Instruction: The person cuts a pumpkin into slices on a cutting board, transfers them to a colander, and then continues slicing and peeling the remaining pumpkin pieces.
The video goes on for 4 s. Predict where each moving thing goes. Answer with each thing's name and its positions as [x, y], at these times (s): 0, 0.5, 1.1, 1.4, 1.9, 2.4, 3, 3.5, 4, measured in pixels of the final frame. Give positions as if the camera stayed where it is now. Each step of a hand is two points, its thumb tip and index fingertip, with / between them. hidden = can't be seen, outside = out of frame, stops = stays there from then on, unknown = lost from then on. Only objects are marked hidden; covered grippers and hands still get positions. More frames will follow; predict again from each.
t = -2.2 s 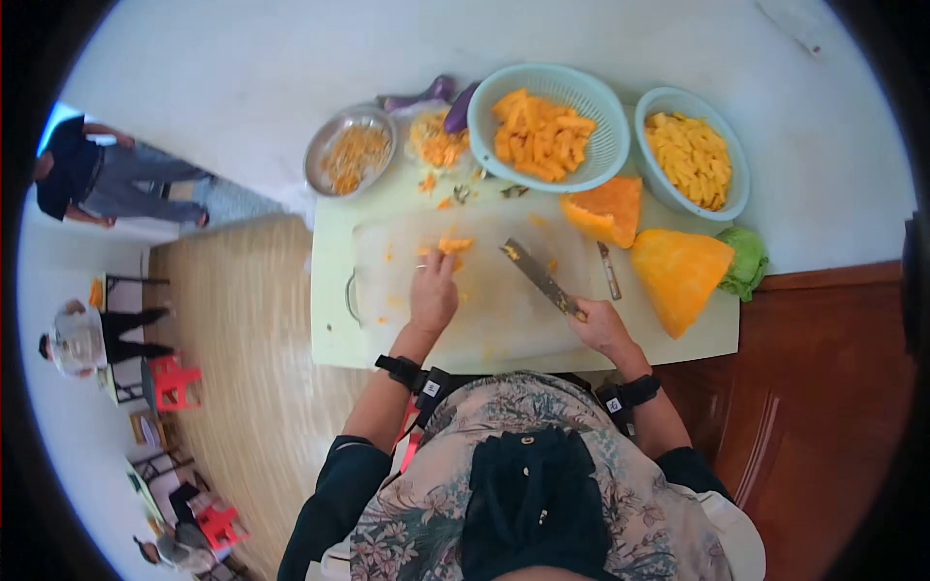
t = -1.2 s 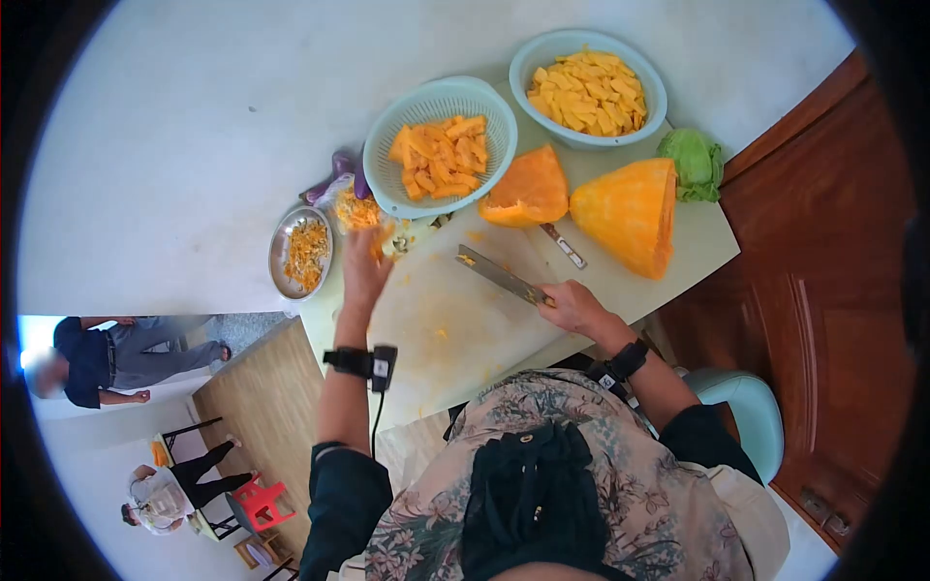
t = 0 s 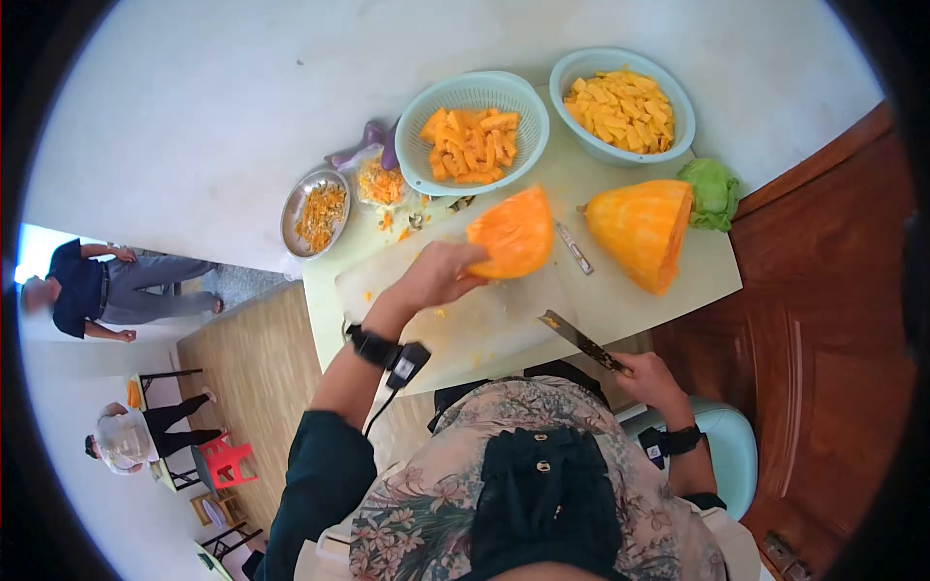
large kitchen knife: [581, 341] [444, 288] [418, 289] [414, 288] [388, 280] [368, 276] [368, 272] [429, 275] [394, 274]
peeled pumpkin chunk: [511, 234] [427, 306] [433, 307] [436, 304] [436, 298] stops
left hand: [481, 286]/[486, 261] [405, 362]/[413, 350] [396, 341]/[381, 323] [393, 335]/[384, 317] [385, 317]/[383, 317] [383, 313]/[382, 318] [389, 325]/[380, 317] [391, 316]/[381, 309] [394, 324]/[382, 316]
right hand: [618, 376]/[610, 356] [489, 312]/[490, 301] [458, 305]/[466, 296] [455, 303]/[461, 296] [427, 295]/[440, 295] [411, 286]/[419, 287] [404, 282]/[416, 283] [466, 290]/[479, 291] [433, 292]/[441, 287]

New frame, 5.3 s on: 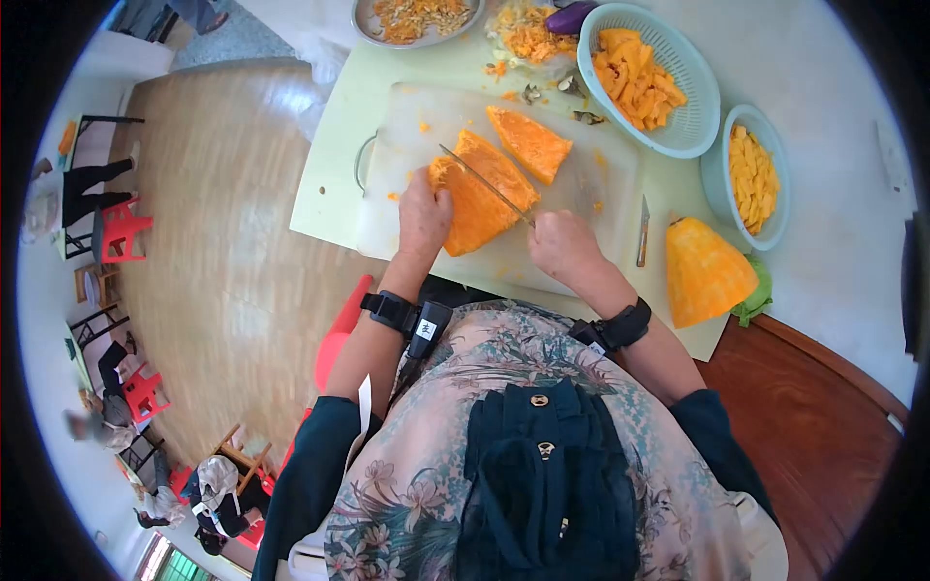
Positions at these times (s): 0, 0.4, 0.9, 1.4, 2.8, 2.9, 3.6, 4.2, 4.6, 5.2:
large kitchen knife: [487, 184] [471, 180] [443, 160] [431, 144] [500, 201] [500, 201] [467, 205] [449, 206] [434, 195] [391, 164]
peeled pumpkin chunk: [480, 193] [476, 195] [466, 198] [462, 216] [461, 213] [460, 214] [462, 220] [459, 218] [455, 218] [442, 217]
left hand: [440, 190]/[432, 173] [436, 192]/[428, 180] [436, 197]/[428, 184] [436, 200]/[427, 182] [430, 204]/[416, 183] [430, 204]/[416, 183] [436, 212]/[416, 206] [435, 209]/[416, 206] [433, 208]/[414, 209] [435, 215]/[415, 214]
right hand: [530, 232]/[542, 239] [519, 230]/[527, 240] [492, 212]/[495, 216] [474, 192]/[477, 195] [539, 251]/[543, 255] [540, 251]/[543, 256] [508, 256]/[517, 262] [500, 254]/[507, 260] [482, 249]/[488, 255] [421, 207]/[435, 212]

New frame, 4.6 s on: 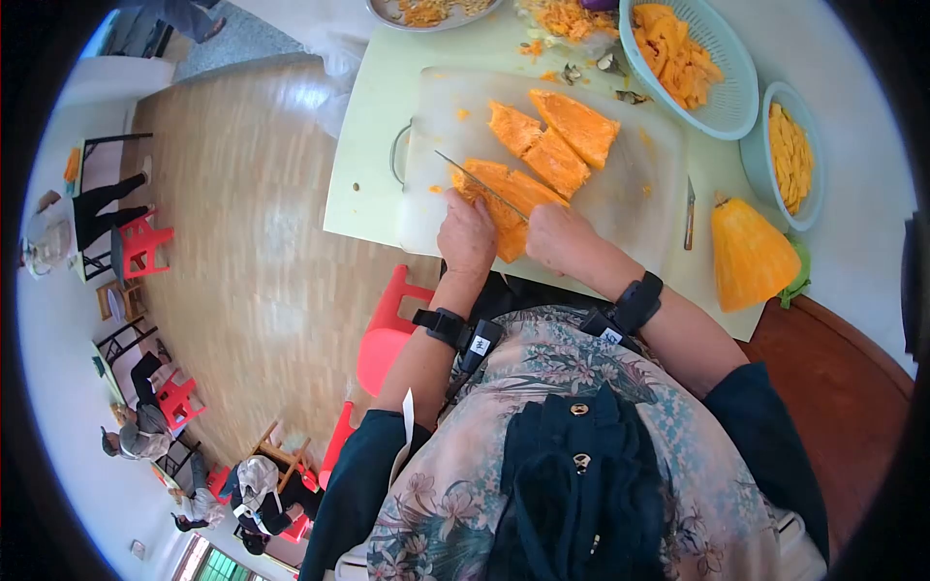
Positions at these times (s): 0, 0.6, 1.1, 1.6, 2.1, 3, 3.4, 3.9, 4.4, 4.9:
large kitchen knife: [482, 186] [431, 155] [485, 182] [521, 208] [491, 193] [502, 190] [583, 184] [585, 204] stops
peeled pumpkin chunk: [504, 208] [490, 207] [495, 208] [499, 216] [500, 221] [499, 219] [482, 204] [482, 190] [484, 189] [505, 203]
broad pumpkin wedge: [577, 126] [577, 126] [577, 126] [577, 126] [577, 126] [577, 126] [607, 110] stops
cracked pumpkin strip: [539, 148] [539, 148] [539, 148] [539, 148] [539, 148] [539, 148] [569, 123] stops
narrow pumpkin strip: hidden hidden hidden [513, 179] [513, 179] [513, 179] [551, 149] [565, 154] stops
left hand: [480, 199]/[459, 200] [482, 206]/[460, 206] [474, 199]/[452, 198] [474, 197]/[453, 199] [477, 198]/[452, 195] [476, 201]/[452, 195] [458, 202]/[449, 200] [465, 205]/[454, 203] [455, 201]/[438, 195] [487, 222]/[469, 209]
right hand: [537, 241]/[542, 246] [470, 199]/[484, 203] [542, 228]/[552, 242] [576, 247]/[589, 264] [547, 242]/[552, 239] [554, 239]/[555, 241] [624, 232]/[627, 236] [616, 252]/[620, 231] stops

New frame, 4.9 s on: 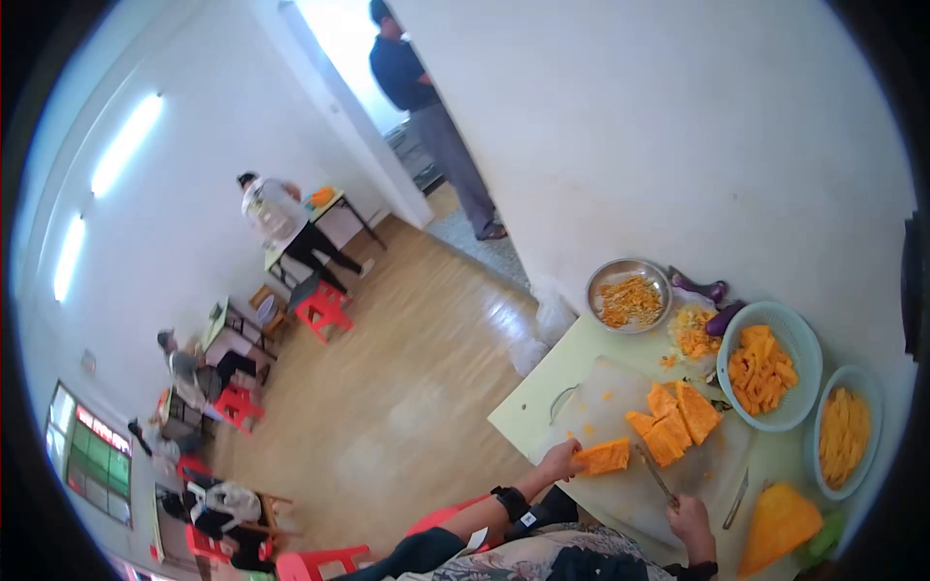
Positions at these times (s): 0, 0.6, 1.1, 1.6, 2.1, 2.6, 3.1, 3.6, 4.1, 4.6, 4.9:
large kitchen knife: [655, 475] [668, 465] [671, 466] [675, 465] [674, 471] [659, 467] [645, 462] [640, 466] [645, 471] [641, 464] [640, 461]
peeled pumpkin chunk: [603, 458] [619, 453] [608, 450] [609, 452] [614, 457] [615, 447] [621, 458] [627, 452] stops
left hand: [586, 464]/[579, 453] [605, 468]/[598, 457] [594, 462]/[587, 451] [598, 459]/[588, 444] [604, 468]/[598, 453] [597, 459]/[604, 445] [617, 474]/[624, 452] [618, 471]/[627, 457] [615, 469]/[624, 455] [616, 465]/[627, 449] [615, 466]/[626, 447]
right hand: [666, 511]/[670, 502] [681, 496]/[691, 494] [680, 497]/[690, 498] [686, 495]/[694, 505] [679, 499]/[690, 508] [671, 496]/[677, 502] [660, 495]/[661, 494] [659, 501]/[665, 497] [667, 504]/[671, 505] [662, 496]/[667, 500] [661, 492]/[665, 497]

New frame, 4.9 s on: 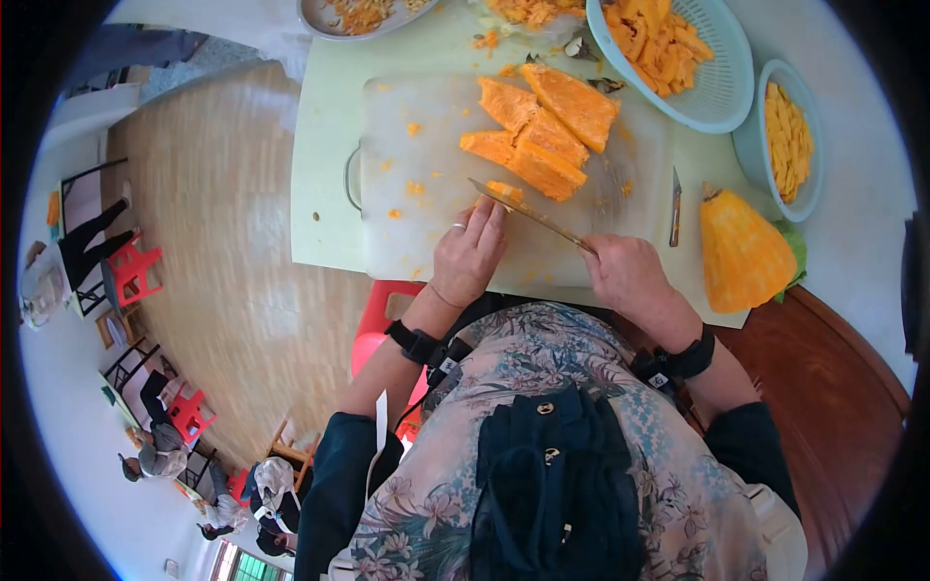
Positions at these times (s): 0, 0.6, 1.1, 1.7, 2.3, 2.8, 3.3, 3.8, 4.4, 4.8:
large kitchen knife: [530, 214] [490, 184] [528, 224] [531, 229] [496, 204] [502, 188] [532, 247] [519, 237] [474, 201] [510, 197]
peeled pumpkin chunk: [498, 200] [489, 204] [487, 213] [492, 209] [487, 209] [494, 221] [491, 218] [490, 215] [485, 219] [492, 232]
left hand: [496, 234]/[497, 204] [495, 231]/[503, 201] [495, 236]/[495, 214] [496, 234]/[496, 218] [493, 232]/[494, 213] [498, 239]/[491, 220] [494, 237]/[494, 226] [491, 234]/[490, 227] [496, 234]/[494, 217] [499, 246]/[489, 229]
right hand: [588, 257]/[595, 258] [552, 218]/[557, 224] [592, 267]/[597, 264] [592, 273]/[595, 274] [561, 248]/[561, 248] [554, 233]/[561, 239] [589, 292]/[594, 287] [583, 282]/[583, 282] [537, 245]/[540, 246] [558, 244]/[565, 251]

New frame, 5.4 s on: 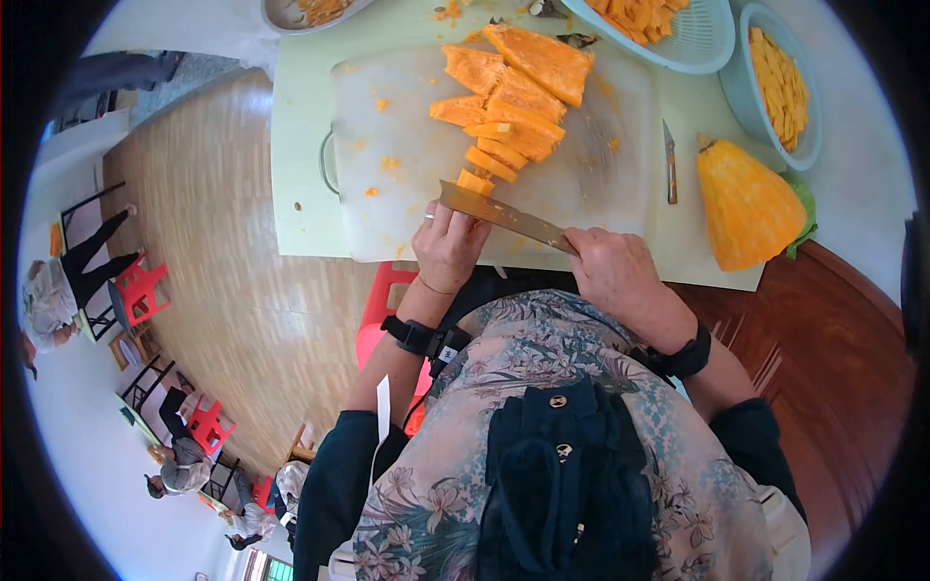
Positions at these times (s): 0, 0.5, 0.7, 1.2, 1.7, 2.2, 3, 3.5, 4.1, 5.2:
large kitchen knife: [506, 216] [499, 209] [466, 185] [473, 161] [506, 206] [497, 199] [449, 167] [493, 213] [471, 200] [478, 219]
left hand: [476, 218]/[471, 208] [477, 215]/[473, 200] [476, 215]/[472, 194] [473, 195]/[465, 179] [472, 208]/[465, 194] [471, 207]/[465, 193] [470, 206]/[460, 187] [469, 217]/[459, 201] [465, 214]/[458, 198] [466, 226]/[452, 213]
right hand: [578, 254]/[583, 251] [571, 246]/[574, 246] [538, 225]/[542, 227] [530, 205]/[537, 212] [572, 246]/[579, 245] [569, 242]/[569, 242] [510, 210]/[517, 210] [560, 250]/[566, 248] [542, 238]/[546, 240] [549, 251]/[556, 251]

